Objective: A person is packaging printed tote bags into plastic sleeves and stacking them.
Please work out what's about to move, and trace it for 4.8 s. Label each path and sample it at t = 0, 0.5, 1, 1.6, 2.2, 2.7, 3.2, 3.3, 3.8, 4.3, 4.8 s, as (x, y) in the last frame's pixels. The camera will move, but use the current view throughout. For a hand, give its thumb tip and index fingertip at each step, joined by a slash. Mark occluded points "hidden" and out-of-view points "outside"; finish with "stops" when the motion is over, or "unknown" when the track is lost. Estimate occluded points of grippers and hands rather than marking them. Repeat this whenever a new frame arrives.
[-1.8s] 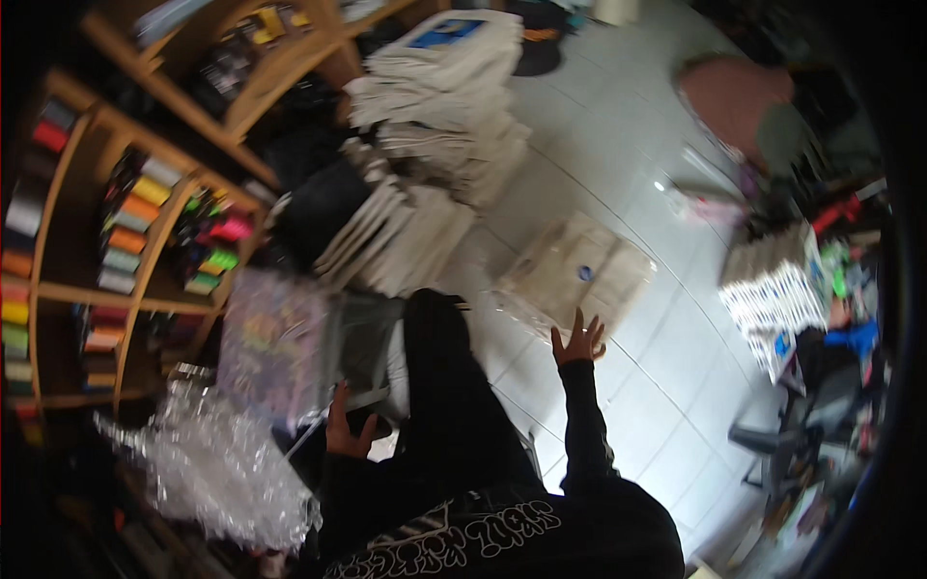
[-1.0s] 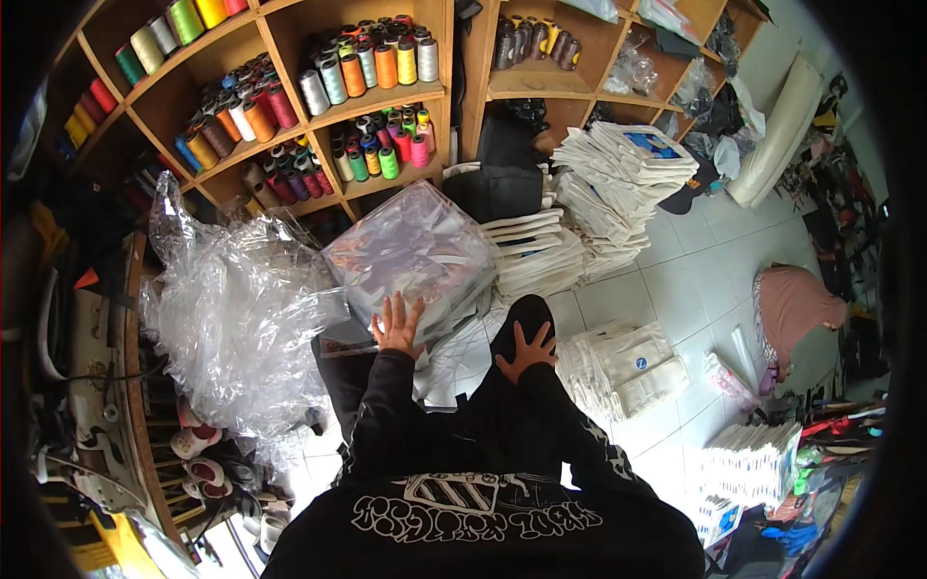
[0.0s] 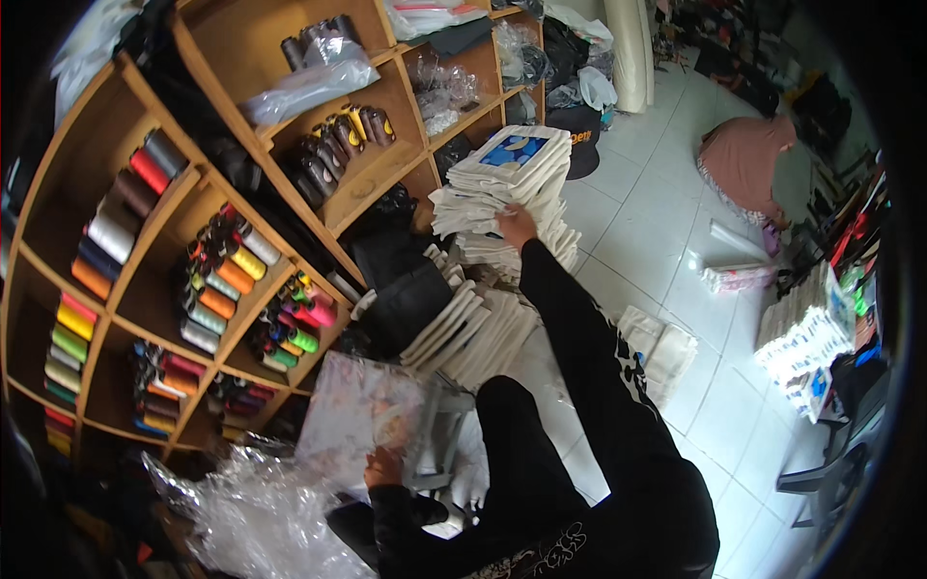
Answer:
cream tote bag with blue print: (513, 155) (524, 150) (530, 166) (530, 428) (534, 428) (526, 448) stops
clear plastic sleeve: (365, 420) (365, 420) (365, 420) (365, 420) (365, 420) (371, 419) (362, 433) (360, 435) (363, 431) (367, 430) (364, 450)
left hand: (402, 450)/(392, 448) (395, 454)/(389, 451) (406, 444)/(398, 447) (435, 450)/(415, 434) (410, 489)/(378, 463) (382, 490)/(371, 475) (381, 493)/(376, 490) (386, 496)/(381, 494) (398, 492)/(384, 484) (363, 487)/(360, 484) (378, 490)/(372, 491)
right hand: (508, 209)/(520, 203) (521, 175)/(526, 185) (582, 182)/(573, 174) (594, 474)/(582, 461) (601, 483)/(601, 457) (482, 503)/(465, 480) (386, 498)/(391, 483) (378, 492)/(383, 479) (404, 480)/(387, 475) (416, 474)/(403, 473) (427, 522)/(446, 514)

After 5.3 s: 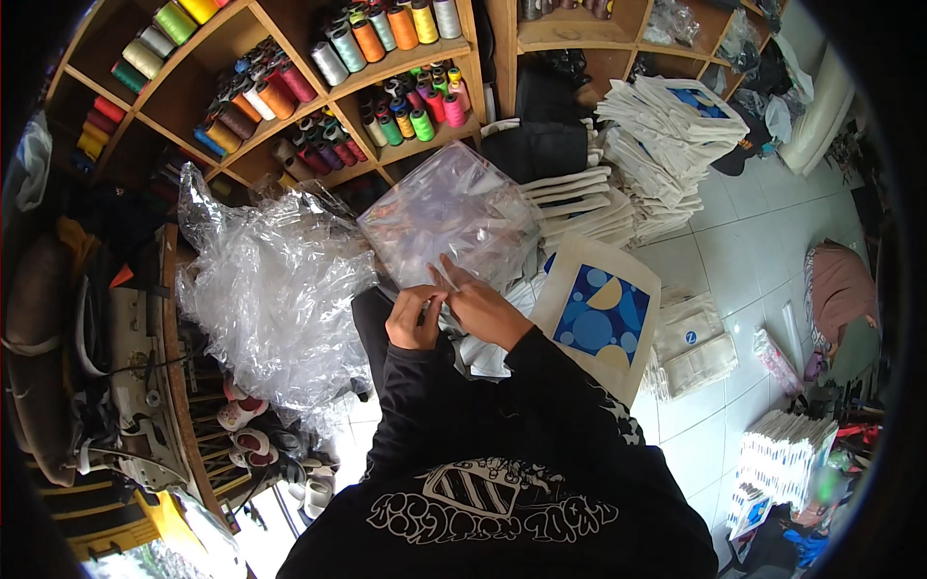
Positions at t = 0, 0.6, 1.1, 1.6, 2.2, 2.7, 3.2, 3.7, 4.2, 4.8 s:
cream tote bag with blue print: (597, 318) (597, 318) (597, 318) (597, 318) (597, 318) (597, 318) (598, 320) (612, 322) (636, 347) (589, 394)
clear plastic sleeve: (450, 229) (451, 233) (436, 241) (427, 266) (444, 239) (451, 237) (475, 233) stops
left hand: (440, 296)/(436, 291) (446, 321)/(444, 319) (465, 334)/(462, 329) (488, 379)/(488, 373) (423, 350)/(419, 349) (412, 313)/(399, 312) (430, 311)/(437, 311) (435, 296)/(452, 282) (434, 285)/(453, 261) (438, 288)/(449, 275)
right hand: (457, 300)/(445, 273) (454, 271)/(457, 232) (398, 320)/(397, 261) (375, 287)/(384, 236) (396, 268)/(401, 226) (446, 336)/(454, 295) (590, 349)/(611, 324) (647, 342)/(649, 335) (667, 430)/(669, 417) (614, 416)/(625, 401)

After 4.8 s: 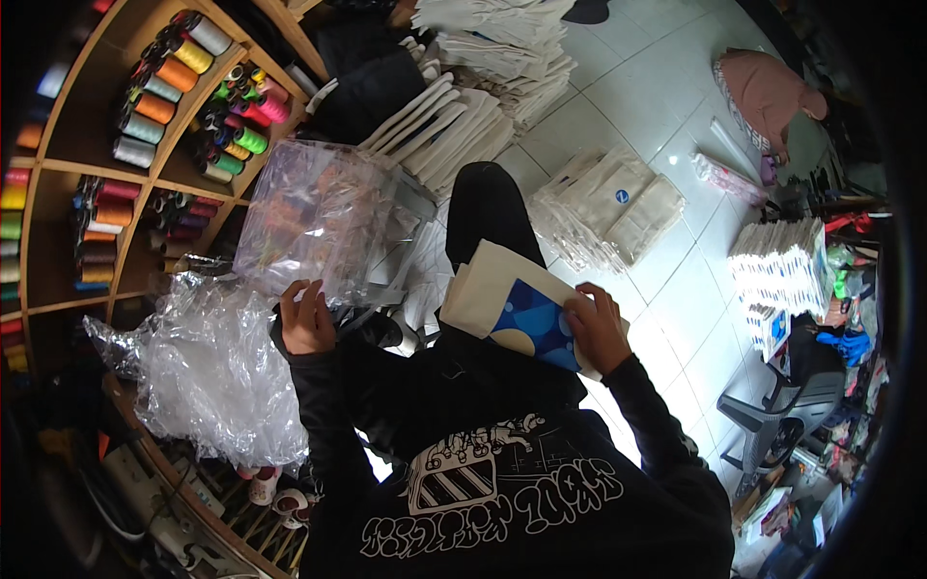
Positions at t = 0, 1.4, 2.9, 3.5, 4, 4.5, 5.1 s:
cream tote bag with blue print: (527, 316) (426, 258) (335, 270) (325, 315) (338, 276) (329, 254) (346, 260)
clear plastic sleeve: (316, 226) (300, 237) (287, 238) (255, 277) (291, 244) (295, 231) (295, 227)
left hand: (317, 300)/(317, 283) (325, 303)/(303, 253) (362, 338)/(345, 316) (280, 353)/(281, 323) (288, 287)/(316, 279) (373, 295)/(307, 297) (336, 301)/(330, 294)
right hand: (566, 326)/(569, 306) (483, 264)/(460, 236) (383, 292)/(376, 261) (378, 325)/(364, 293) (391, 294)/(378, 261) (370, 269)/(364, 235) (376, 264)/(366, 213)

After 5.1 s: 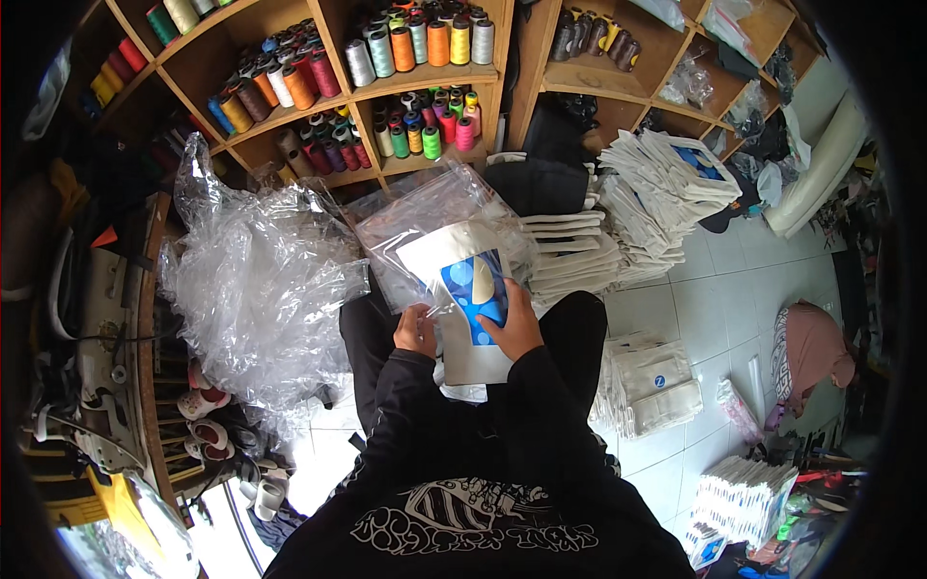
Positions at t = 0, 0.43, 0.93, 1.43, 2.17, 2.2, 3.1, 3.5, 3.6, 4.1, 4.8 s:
cream tote bag with blue print: (471, 297) (475, 311) (472, 312) (464, 303) (511, 318) (518, 322) (561, 352) (557, 354) (558, 354) (557, 356) (562, 361)
clear plastic sleeve: (440, 240) (462, 236) (450, 242) (439, 244) (511, 227) (519, 228) (572, 289) (571, 289) (573, 290) (574, 295) (578, 305)
left hand: (427, 319)/(427, 311) (429, 317)/(429, 310) (438, 313)/(439, 308) (431, 311)/(431, 301) (479, 319)/(478, 309) (487, 325)/(485, 315) (520, 330)/(525, 324) (503, 343)/(504, 338) (503, 344)/(501, 340) (503, 351)/(502, 346) (511, 350)/(511, 339)
right hand: (484, 316)/(510, 276) (485, 316)/(508, 289) (504, 304)/(506, 304) (497, 294)/(503, 294) (571, 321)/(564, 323) (581, 328)/(573, 329) (593, 350)/(599, 353) (607, 357)/(614, 347) (612, 355)/(621, 345) (612, 366)/(619, 357) (612, 382)/(618, 376)

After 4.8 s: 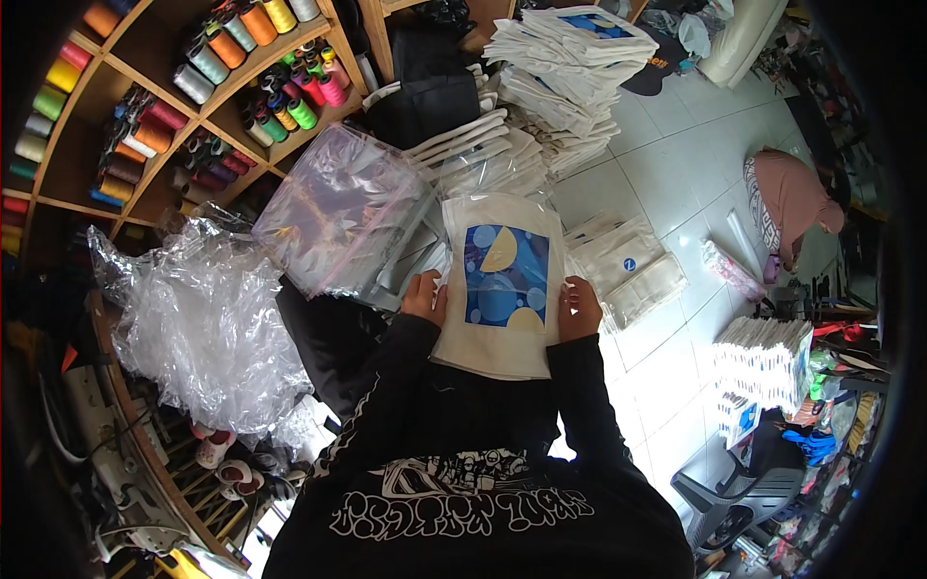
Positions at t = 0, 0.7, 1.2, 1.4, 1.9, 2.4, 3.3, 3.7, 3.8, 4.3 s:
cream tote bag with blue print: (500, 282) (502, 284) (505, 287) (507, 289) (500, 291) (495, 292) (490, 290) (470, 301) (466, 303) (483, 306)
clear plastic sleeve: (495, 217) (506, 230) (510, 234) (511, 235) (505, 240) (497, 235) (494, 231) (475, 228) (473, 230) (487, 235)
left hand: (443, 288)/(437, 278) (437, 286)/(432, 281) (438, 285)/(437, 277) (437, 288)/(439, 280) (447, 305)/(429, 277) (447, 313)/(434, 284) (442, 275)/(442, 276) (438, 284)/(443, 274) stops
right hand: (564, 288)/(568, 280) (560, 298)/(566, 289) (555, 308)/(561, 302) (563, 307)/(568, 303) (560, 308)/(564, 304) (561, 277)/(554, 271) (552, 277)/(560, 285) (531, 292)/(521, 282) (527, 295)/(519, 290) (558, 299)/(565, 299)

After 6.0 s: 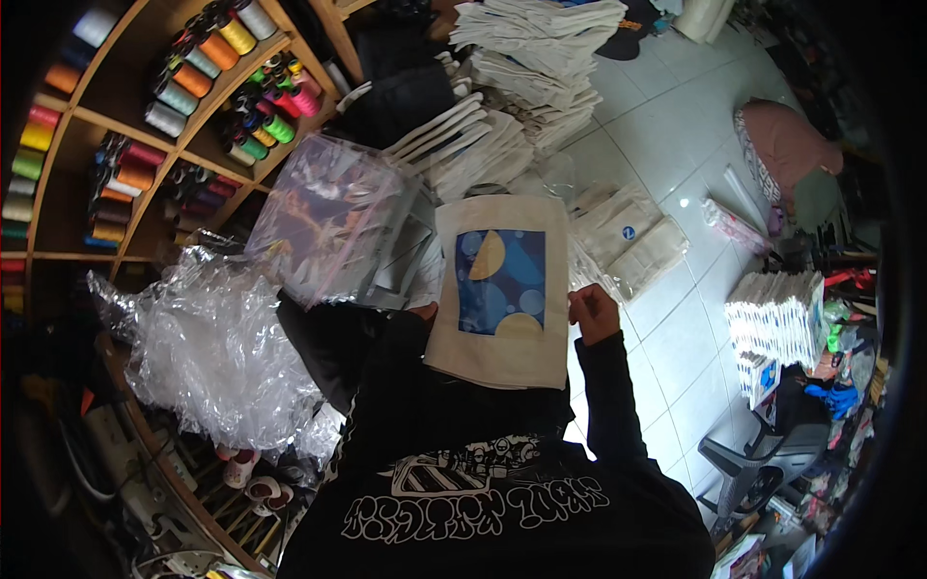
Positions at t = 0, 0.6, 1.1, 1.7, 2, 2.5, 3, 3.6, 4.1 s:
cream tote bag with blue print: (500, 288) (501, 291) (504, 293) (503, 298) (504, 302) (508, 294) (527, 258) (531, 222) (523, 221)
clear plastic sleeve: (504, 249) (506, 255) (507, 266) (505, 274) (505, 284) (508, 282) (528, 254) (514, 233) (518, 236)
left hand: (440, 298)/(448, 301) (444, 291)/(450, 293) (442, 284)/(448, 285) (430, 329)/(435, 326) (413, 355)/(419, 349) (404, 355)/(400, 349) (387, 294)/(390, 284) (351, 224)/(367, 216) (358, 223)/(375, 180)
right hand: (571, 296)/(574, 302) (567, 332)/(567, 326) (567, 339)/(567, 340) (567, 352)/(567, 354) (562, 373)/(564, 376) (579, 375)/(569, 369) (616, 336)/(624, 296) (635, 259)/(647, 242) (675, 229)/(668, 210)

